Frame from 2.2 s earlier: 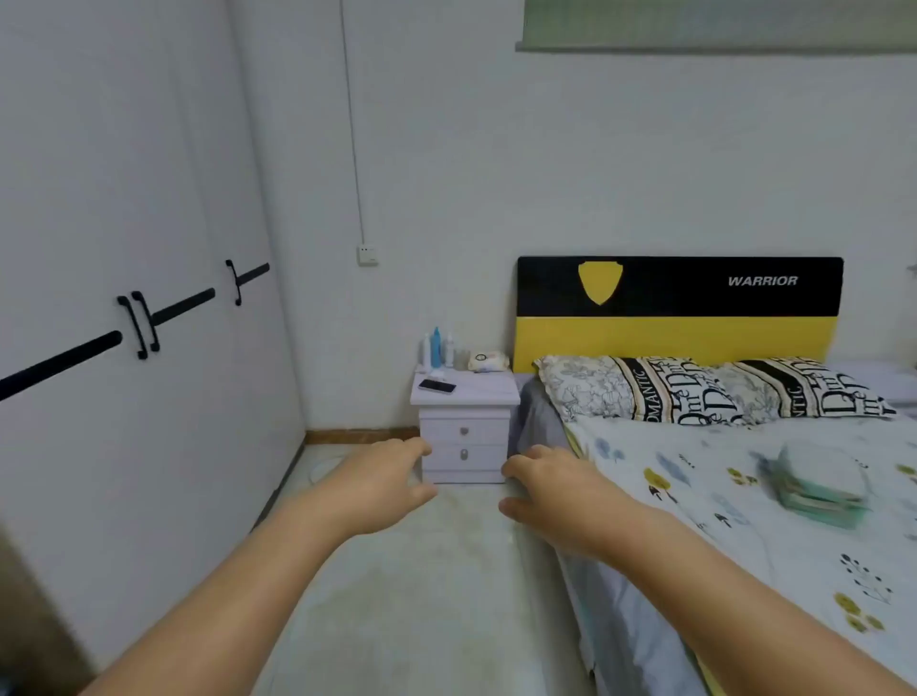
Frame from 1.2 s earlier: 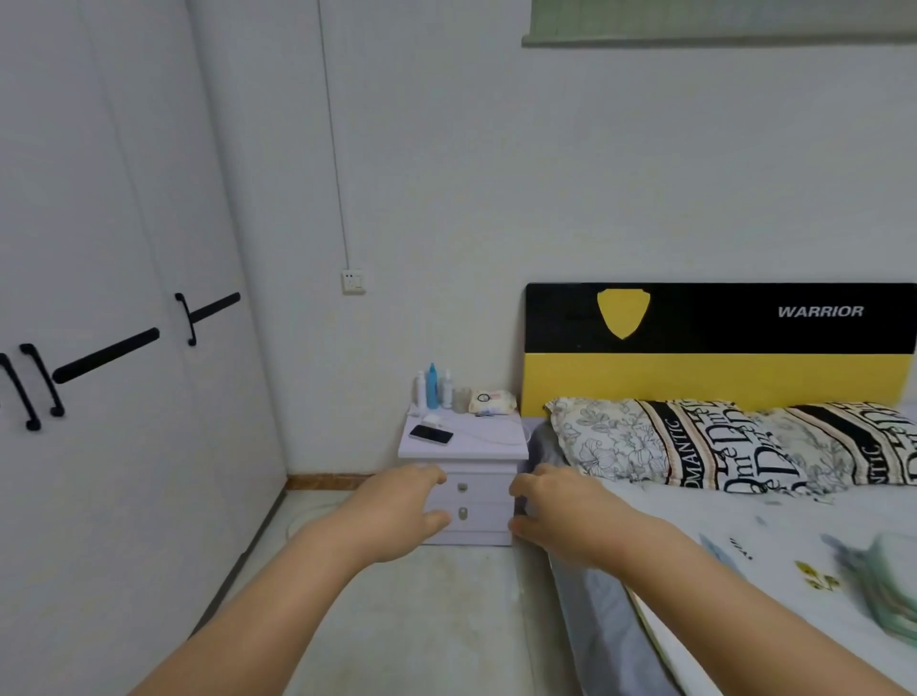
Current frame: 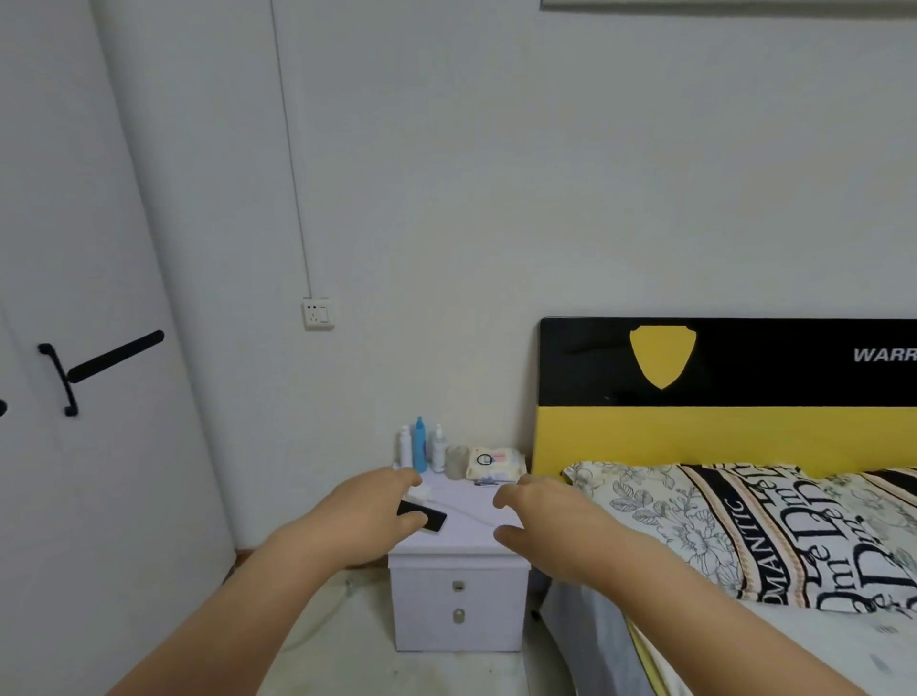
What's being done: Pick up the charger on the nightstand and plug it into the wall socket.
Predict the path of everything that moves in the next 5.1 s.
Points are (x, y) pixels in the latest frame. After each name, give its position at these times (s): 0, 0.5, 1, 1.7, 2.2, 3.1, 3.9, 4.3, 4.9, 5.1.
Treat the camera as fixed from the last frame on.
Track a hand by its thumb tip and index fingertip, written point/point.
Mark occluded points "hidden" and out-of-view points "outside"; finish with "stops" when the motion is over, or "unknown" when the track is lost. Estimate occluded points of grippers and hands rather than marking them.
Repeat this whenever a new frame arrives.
white charger plug: (420, 489) (420, 489) (420, 489) (420, 489) (420, 489) (420, 489) (417, 491) (417, 472) (405, 383) (393, 356)
white charging cable: (470, 515) (470, 515) (470, 515) (470, 515) (470, 515) (470, 515) (470, 515) (498, 461) (398, 399) (393, 375)
left hand: (428, 505)/(424, 467) (440, 443)/(432, 422) (396, 401)/(396, 387) (384, 376)/(382, 368) (371, 378)/(371, 375) (388, 426)/(392, 426) (399, 480)/(403, 479) (396, 465)/(400, 465) (395, 397)/(397, 398) (390, 373)/(391, 374)
right hand: (493, 519)/(492, 490) (494, 451)/(490, 435) (442, 406)/(444, 401) (422, 373)/(423, 371) (403, 378)/(406, 378) (408, 438)/(414, 441) (419, 496)/(424, 484) (417, 476)/(422, 469) (399, 388)/(409, 379) (387, 361)/(398, 355)

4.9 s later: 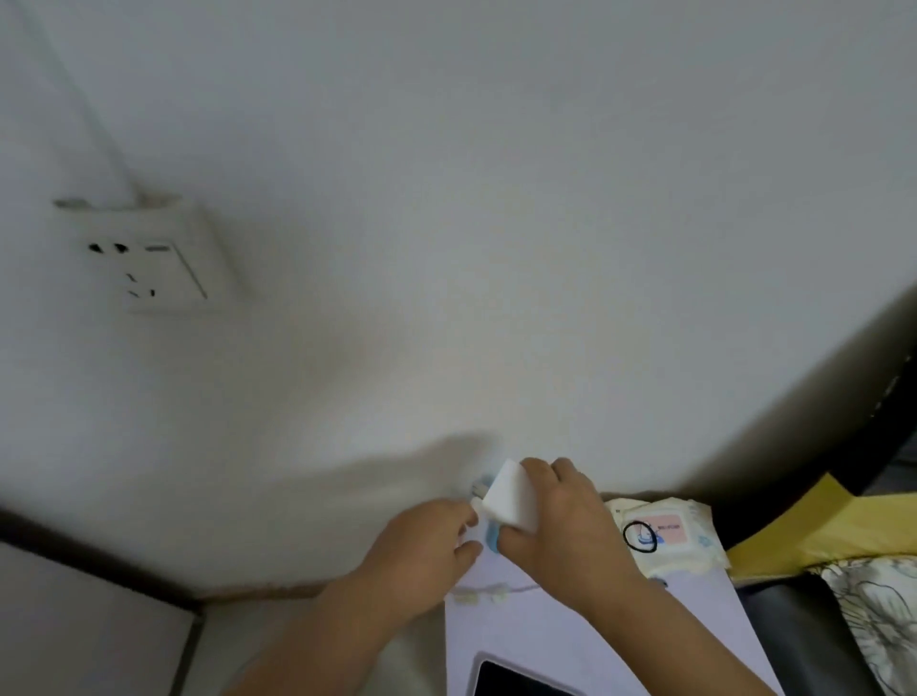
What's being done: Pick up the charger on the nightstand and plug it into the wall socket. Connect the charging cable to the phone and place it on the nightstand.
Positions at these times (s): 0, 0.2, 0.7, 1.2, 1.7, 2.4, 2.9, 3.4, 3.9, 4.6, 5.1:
white charger plug: (513, 497) (487, 452) (270, 365) (23, 275) (73, 278) (71, 262) (81, 263) (84, 258) (75, 278) stops
white charging cable: (509, 590) (530, 606) (389, 555) (168, 475) (139, 461) (93, 442) (87, 456) (76, 465) (69, 515) stops
left hand: (480, 530)/(480, 510) (473, 501)/(467, 478) (296, 447)/(287, 389) (56, 328)/(72, 295) (100, 310)/(116, 314) (85, 286)/(54, 325) (75, 279)/(68, 323) (70, 267)/(96, 305) outside/(11, 340) (288, 519)/(303, 525) (320, 624)/(332, 630)
right hand: (495, 517)/(514, 459) (465, 476)/(490, 418) (219, 383)/(291, 330) outside/(60, 305) (56, 277)/(36, 331) (59, 257)/(65, 309) (64, 254)/(85, 304) (70, 242)/(54, 282) (122, 350)/(126, 381) (367, 552)/(362, 530) (432, 605)/(427, 600)

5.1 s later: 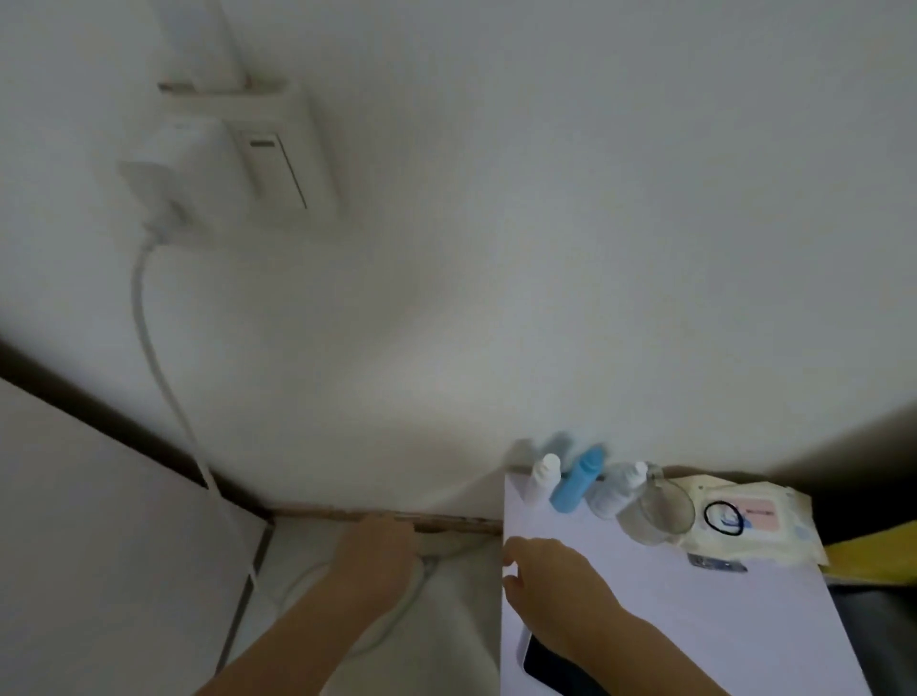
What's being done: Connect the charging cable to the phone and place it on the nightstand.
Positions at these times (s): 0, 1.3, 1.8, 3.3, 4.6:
white charging cable: (193, 445) (391, 535) (418, 536) (398, 588) (324, 600)
black smartphone: (559, 669) (559, 669) (559, 669) (580, 658) (608, 500)
left hand: (395, 557)/(407, 564) (368, 574)/(374, 584) (421, 500)/(433, 523) (491, 547)/(503, 568) (526, 542)/(530, 583)
right hand: (509, 557)/(501, 551) (452, 521)/(439, 522) (418, 573)/(394, 566) (564, 681)/(581, 621) (624, 477)/(624, 467)

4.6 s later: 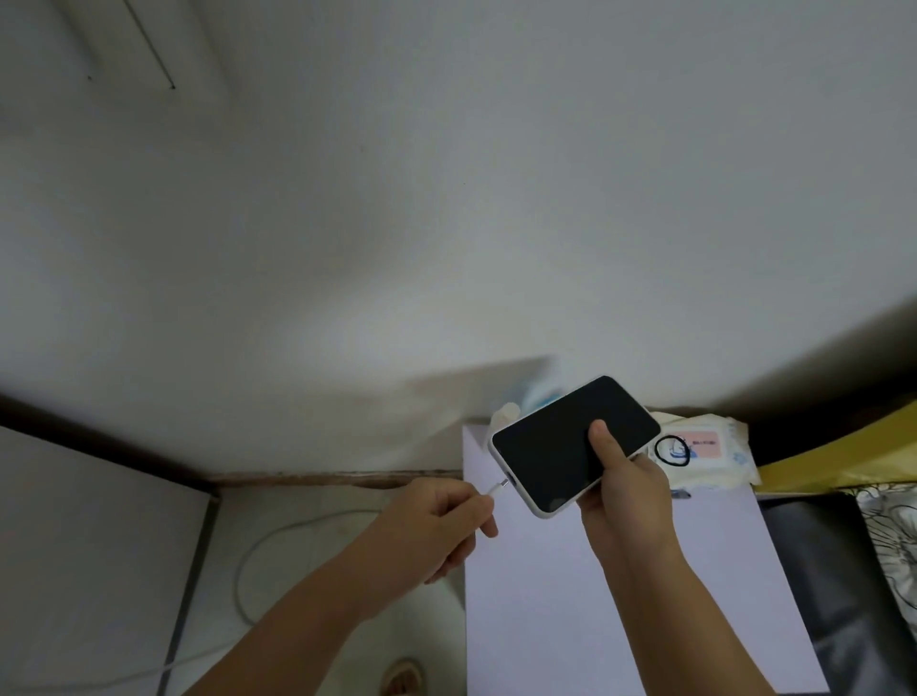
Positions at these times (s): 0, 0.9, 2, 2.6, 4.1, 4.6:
white charging cable: (201, 656) (263, 599) (291, 585) (301, 591) (336, 564) (331, 546)
black smartphone: (575, 445) (563, 452) (576, 490) (577, 492) (571, 540) (536, 561)
left hand: (491, 498)/(498, 542) (490, 508)/(492, 537) (490, 484)/(525, 481) (488, 488)/(528, 489) (499, 533)/(533, 535) (476, 549)/(507, 556)
right hand: (589, 421)/(587, 409) (579, 427)/(585, 416) (590, 461)/(582, 444) (599, 497)/(588, 473) (585, 555)/(567, 540) (586, 596)/(574, 596)

